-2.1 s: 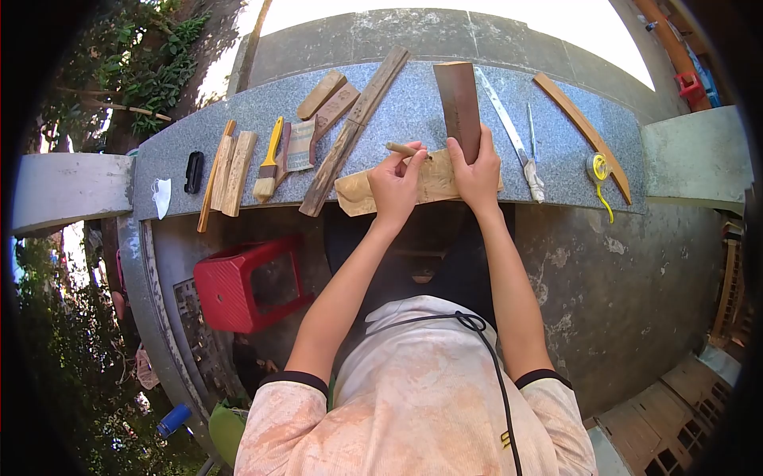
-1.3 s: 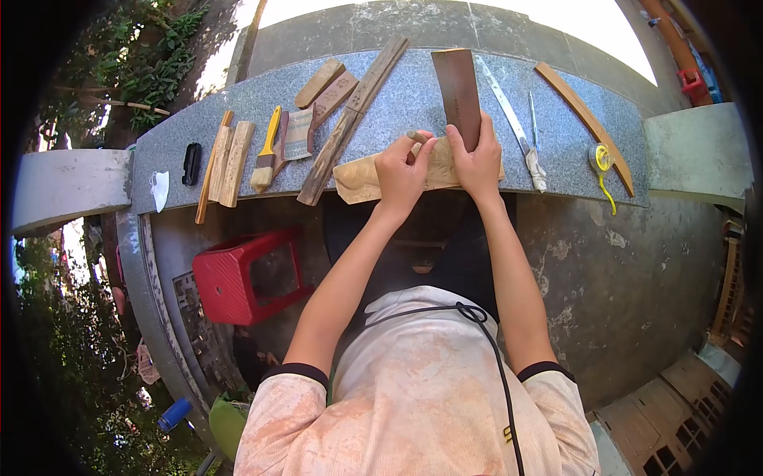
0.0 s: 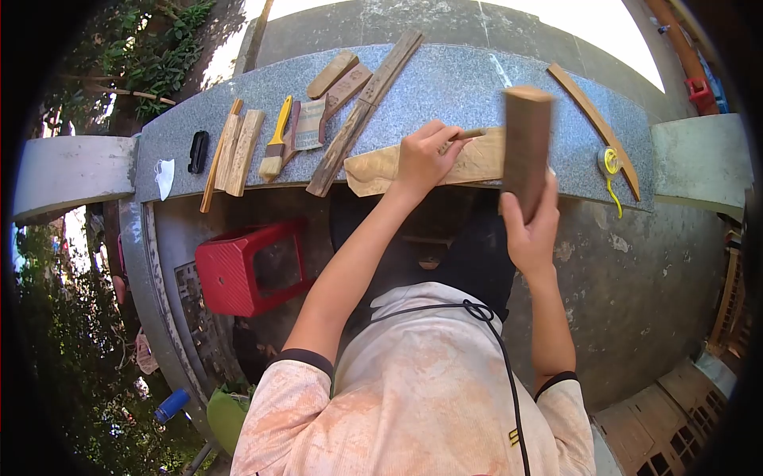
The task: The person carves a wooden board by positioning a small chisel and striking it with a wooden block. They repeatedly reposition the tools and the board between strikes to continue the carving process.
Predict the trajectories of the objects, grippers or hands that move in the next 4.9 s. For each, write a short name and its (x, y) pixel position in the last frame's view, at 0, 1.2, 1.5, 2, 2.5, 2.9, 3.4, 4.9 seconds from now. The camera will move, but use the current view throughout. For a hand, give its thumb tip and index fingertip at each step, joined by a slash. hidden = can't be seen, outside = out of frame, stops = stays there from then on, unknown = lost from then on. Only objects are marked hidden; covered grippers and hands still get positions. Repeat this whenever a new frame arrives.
small wooden-handled chisel: (466, 134) (463, 138) (464, 137) (463, 137) (468, 139) (450, 125) (453, 130) (416, 117)
dark wooden striking block: (526, 152) (545, 162) (527, 157) (589, 195) (521, 93) (497, 85) stops
left hand: (466, 139)/(461, 129) (465, 142)/(459, 133) (465, 139)/(460, 131) (463, 142)/(458, 132) (468, 142)/(461, 135) (459, 129)/(452, 129) (460, 132)/(456, 130) (431, 120)/(423, 104)
right hand: (513, 192)/(532, 163) (510, 193)/(522, 170) (502, 201)/(516, 179) (544, 208)/(559, 182) (500, 106)/(502, 103) (474, 108)/(493, 104) stops

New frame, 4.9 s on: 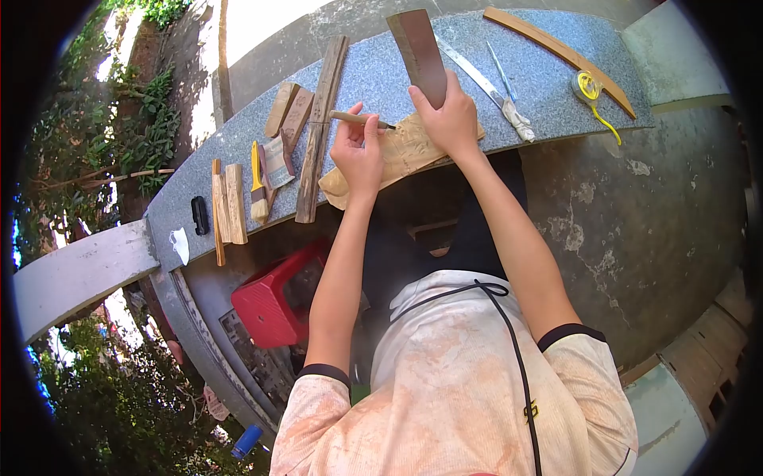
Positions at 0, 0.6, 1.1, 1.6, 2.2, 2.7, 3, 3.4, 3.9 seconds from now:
small wooden-handled chisel: (361, 120) (365, 121) (369, 123) (378, 123) (386, 123) (380, 111) (379, 111) (378, 132) (374, 109)
dark wooden striking block: (420, 57) (420, 57) (419, 56) (417, 57) (416, 56) (418, 50) (364, 89) (361, 115) (328, 96)
left hand: (376, 117)/(364, 105) (380, 118)/(373, 114) (384, 119)/(376, 117) (394, 121)/(385, 122) (398, 123)/(394, 119) (395, 115)/(391, 113) (394, 116)/(389, 116) (388, 121)/(384, 117) (391, 119)/(385, 122)
right hand: (410, 91)/(433, 77) (410, 91)/(432, 74) (409, 91)/(432, 74) (408, 92)/(430, 76) (408, 92)/(430, 76) (411, 86)/(433, 67) (400, 119)/(408, 80) (402, 141)/(403, 113) (361, 138)/(352, 81)

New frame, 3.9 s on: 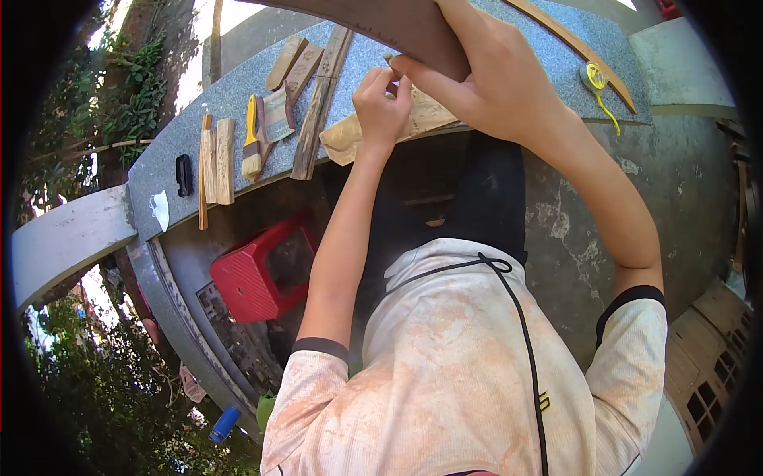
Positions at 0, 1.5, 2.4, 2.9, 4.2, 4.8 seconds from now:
small wooden-handled chisel: (391, 64) (397, 68) (400, 71) (402, 75) (408, 86) (394, 71)
dark wooden striking block: (381, 19) (431, 21) (407, 31) (382, 31) (400, 60) (454, 27)
left hand: (407, 76)/(401, 78) (412, 74)/(404, 81) (416, 78)/(406, 77) (428, 85)/(404, 69) (428, 91)/(407, 71) (406, 70)/(402, 73)
right hand: (407, 66)/(409, 10) (417, 63)/(423, 14) (419, 76)/(419, 28) (419, 80)/(424, 32) (424, 97)/(439, 68) (444, 47)/(448, 52)

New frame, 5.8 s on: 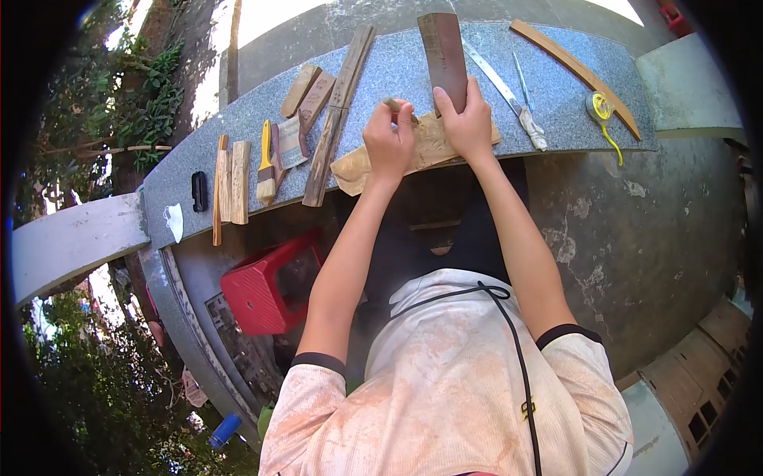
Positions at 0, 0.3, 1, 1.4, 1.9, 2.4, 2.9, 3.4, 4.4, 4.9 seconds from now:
small wooden-handled chisel: (401, 111) (397, 109) (407, 117) (384, 107) (394, 108) (393, 110) (392, 111) (405, 116) (360, 144) (339, 159)
dark wooden striking block: (444, 62) (444, 61) (441, 62) (441, 62) (441, 62) (441, 63) (440, 63) (441, 63) (474, 61) (541, 93)
light wooden board: (417, 145) (417, 145) (417, 145) (417, 145) (417, 145) (417, 145) (417, 145) (417, 145) (410, 145) (397, 129)
left hand: (409, 106)/(407, 109) (409, 104)/(404, 110) (414, 108)/(411, 109) (385, 96)/(388, 99) (401, 100)/(400, 104) (392, 99)/(395, 99) (400, 106)/(400, 105) (411, 113)/(409, 111) (404, 182)/(395, 136) (355, 157)/(344, 165)
right hand: (435, 90)/(450, 82) (434, 90)/(449, 82) (433, 93)/(450, 81) (432, 93)/(450, 82) (433, 91)/(448, 84) (432, 93)/(449, 80) (432, 94)/(450, 82) (431, 94)/(450, 82) (471, 75)/(465, 80) (532, 108)/(522, 107)

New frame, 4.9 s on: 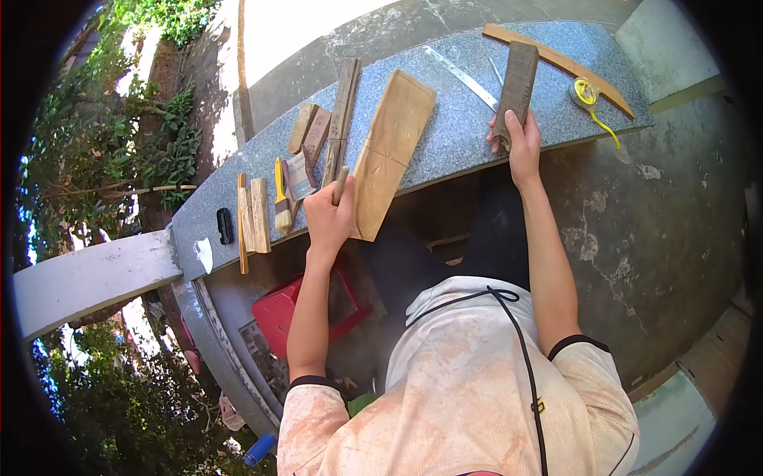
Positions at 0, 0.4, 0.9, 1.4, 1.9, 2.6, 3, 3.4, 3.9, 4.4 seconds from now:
small wooden-handled chisel: (340, 187) (340, 192) (340, 194) (366, 197) (396, 201) (402, 192) (403, 192) (403, 191) (367, 151) (383, 136)
dark wooden striking block: (516, 93) (508, 93) (503, 91) (503, 92) (501, 91) (505, 93) (505, 96) (506, 94) (488, 100) (489, 99)
light wooden board: (389, 152) (376, 159) (375, 156) (406, 160) (420, 151) (422, 150) (415, 166) (410, 159) stops
left hand: (354, 183)/(346, 191) (363, 186)/(363, 196) (358, 185)/(367, 191) (386, 191)/(389, 200) (398, 194)/(385, 185) (391, 201)/(389, 184) (386, 206)/(385, 190) (390, 206)/(389, 189) (379, 160)/(377, 164) (378, 126)/(383, 123)
right hand: (509, 110)/(501, 110) (503, 107)/(496, 108) (498, 108)/(495, 112) (497, 110)/(494, 111) (498, 109)/(494, 111) (505, 107)/(498, 105) (508, 113)/(495, 100) (508, 114)/(495, 99) (492, 121)/(482, 107) (492, 117)/(483, 107)

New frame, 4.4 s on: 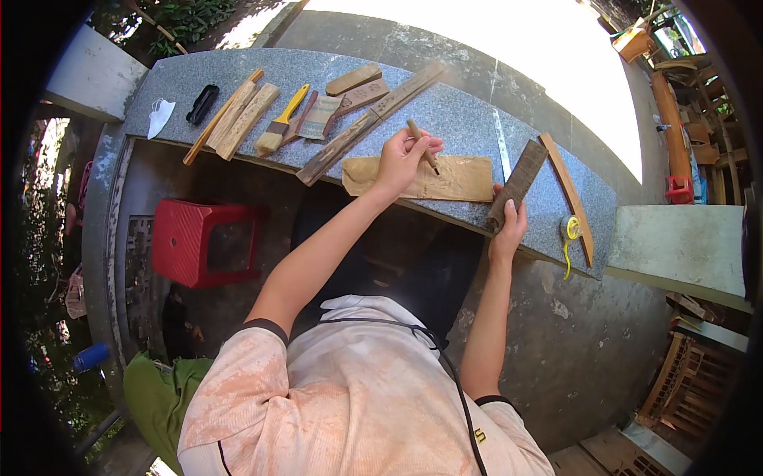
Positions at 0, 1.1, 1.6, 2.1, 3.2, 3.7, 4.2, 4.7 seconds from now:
small wooden-handled chisel: (423, 146) (448, 161) (443, 152) (447, 158) (447, 161) stops
dark wooden striking block: (516, 186) (518, 184) (554, 160) (450, 135) (467, 156) (489, 137) (470, 155) (464, 172)
left hand: (428, 136)/(431, 136) (461, 166)/(451, 162) (457, 163)/(443, 162) (459, 165)/(444, 166) (455, 166)/(444, 166) (465, 188)/(450, 146) (465, 184)/(446, 152) (462, 187)/(447, 153)
right hand: (510, 199)/(505, 186) (509, 198)/(505, 185) (510, 197)/(536, 178) (463, 175)/(475, 142) (485, 203)/(497, 175) (480, 189)/(501, 157) (475, 196)/(497, 169) (478, 206)/(498, 179)

